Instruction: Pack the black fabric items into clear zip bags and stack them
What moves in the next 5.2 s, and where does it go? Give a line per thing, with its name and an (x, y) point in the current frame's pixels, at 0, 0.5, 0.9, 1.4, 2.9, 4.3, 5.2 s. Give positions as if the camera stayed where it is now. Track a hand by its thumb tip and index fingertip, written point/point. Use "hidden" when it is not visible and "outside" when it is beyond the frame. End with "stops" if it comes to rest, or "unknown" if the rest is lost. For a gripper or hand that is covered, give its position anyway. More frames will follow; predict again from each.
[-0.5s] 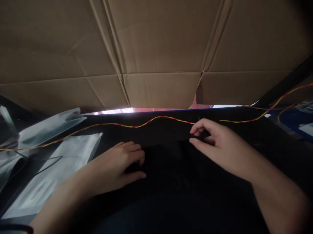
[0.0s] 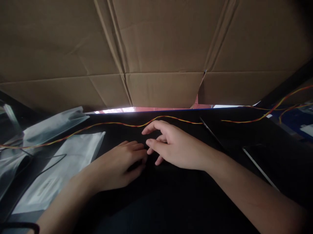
black fabric item: (159, 169) (156, 165) (152, 172) (155, 168) (155, 167) (162, 192) (162, 192)
frosted zip bag with barcode label: (64, 168) (64, 168) (64, 168) (64, 168) (64, 168) (128, 173) (121, 179)
left hand: (141, 165)/(147, 168) (144, 164)/(138, 166) (144, 168)/(140, 167) (141, 156)/(137, 162) (139, 142)/(149, 132) (152, 162)/(133, 174) (120, 152)/(112, 167)
right hand: (149, 138)/(144, 133) (193, 174)/(183, 164) (165, 179)/(156, 173) (181, 162)/(186, 165) (167, 138)/(153, 129) (157, 170)/(149, 166) (161, 164)/(155, 172)

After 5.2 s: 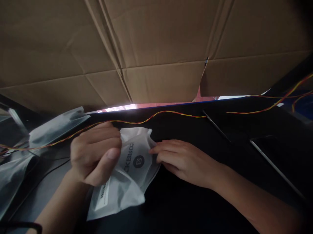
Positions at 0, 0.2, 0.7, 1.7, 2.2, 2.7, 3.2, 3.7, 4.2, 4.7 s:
black fabric item: (164, 182) (164, 182) (162, 168) (165, 207) (149, 208) (145, 181) (147, 191) (147, 179) (152, 184) (145, 194)
frosted zip bag with barcode label: (125, 175) (116, 176) (116, 173) (131, 197) (139, 191) (147, 179) (156, 184) (153, 176) (152, 182) (145, 195)
left hand: (115, 149)/(110, 165) (125, 144)/(113, 159) (130, 140)/(120, 153) (154, 162)/(148, 171) (165, 182)/(158, 185) (149, 214)/(169, 141) (172, 227)/(190, 151) (172, 206)/(181, 143) (162, 151)/(165, 136) (158, 141)/(158, 149)
right hand: (163, 160)/(157, 168) (155, 187)/(157, 165) (160, 167)/(150, 162) (150, 222)/(145, 206) (145, 220)/(140, 207) (149, 200)/(146, 182) (149, 217)/(142, 186) (157, 196)/(157, 183) (175, 134)/(176, 145) (160, 147)/(166, 156)

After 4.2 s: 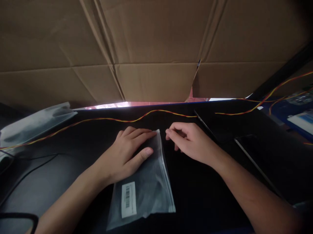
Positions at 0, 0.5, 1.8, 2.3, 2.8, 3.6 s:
black fabric item: (142, 182) (134, 193) hidden hidden hidden (31, 175)
frosted zip bag with barcode label: (142, 181) (134, 193) hidden hidden (50, 157) (50, 157)
left hand: (153, 149)/(157, 135) (149, 139)/(149, 148) unknown
right hand: (166, 132)/(167, 144) (151, 145)/(157, 154) (159, 136)/(167, 153) (166, 130)/(173, 145) (166, 137)/(175, 147) (155, 153)/(153, 131)

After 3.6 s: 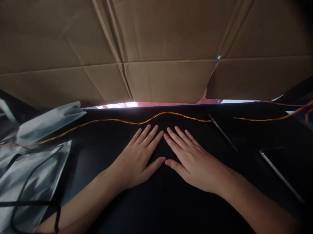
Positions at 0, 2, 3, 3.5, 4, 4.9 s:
black fabric item: (34, 182) (130, 172) (140, 166) (141, 168) (139, 169) (154, 152)
frosted zip bag with barcode label: (34, 182) (124, 176) (136, 159) (135, 161) (135, 164) (150, 152)
left hand: (165, 159)/(165, 133) (143, 225)/(154, 188) (150, 140)/(151, 129) (149, 140)/(151, 130) (151, 138)/(153, 131) (145, 179)/(149, 191)
right hand: (164, 161)/(162, 135) (166, 162)/(164, 136) (161, 199)/(156, 181) (157, 179)/(156, 179) (155, 187)/(146, 166) (163, 175)/(161, 180)

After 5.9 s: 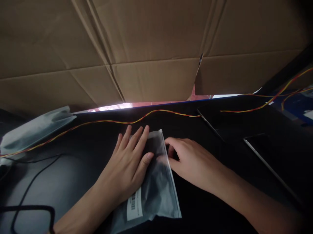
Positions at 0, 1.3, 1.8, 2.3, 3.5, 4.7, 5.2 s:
black fabric item: (174, 166) (179, 152) (166, 152) (150, 164) (148, 167) (159, 179) (149, 177)
frosted zip bag with barcode label: (147, 182) hidden (27, 185) stops
right hand: (160, 159)/(165, 158) (173, 141)/(183, 136) (177, 149)/(168, 118) (172, 149)/(166, 137) (171, 140)/(167, 134) outside/(205, 221) (176, 175)/(168, 175)

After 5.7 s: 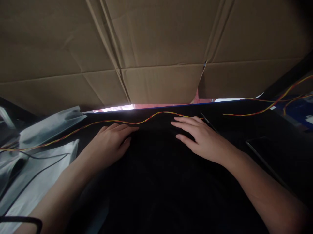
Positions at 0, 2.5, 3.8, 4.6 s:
black fabric item: (159, 179) (174, 175) (163, 172) (153, 179)
right hand: (179, 137)/(171, 126) (222, 171)/(218, 163) unknown

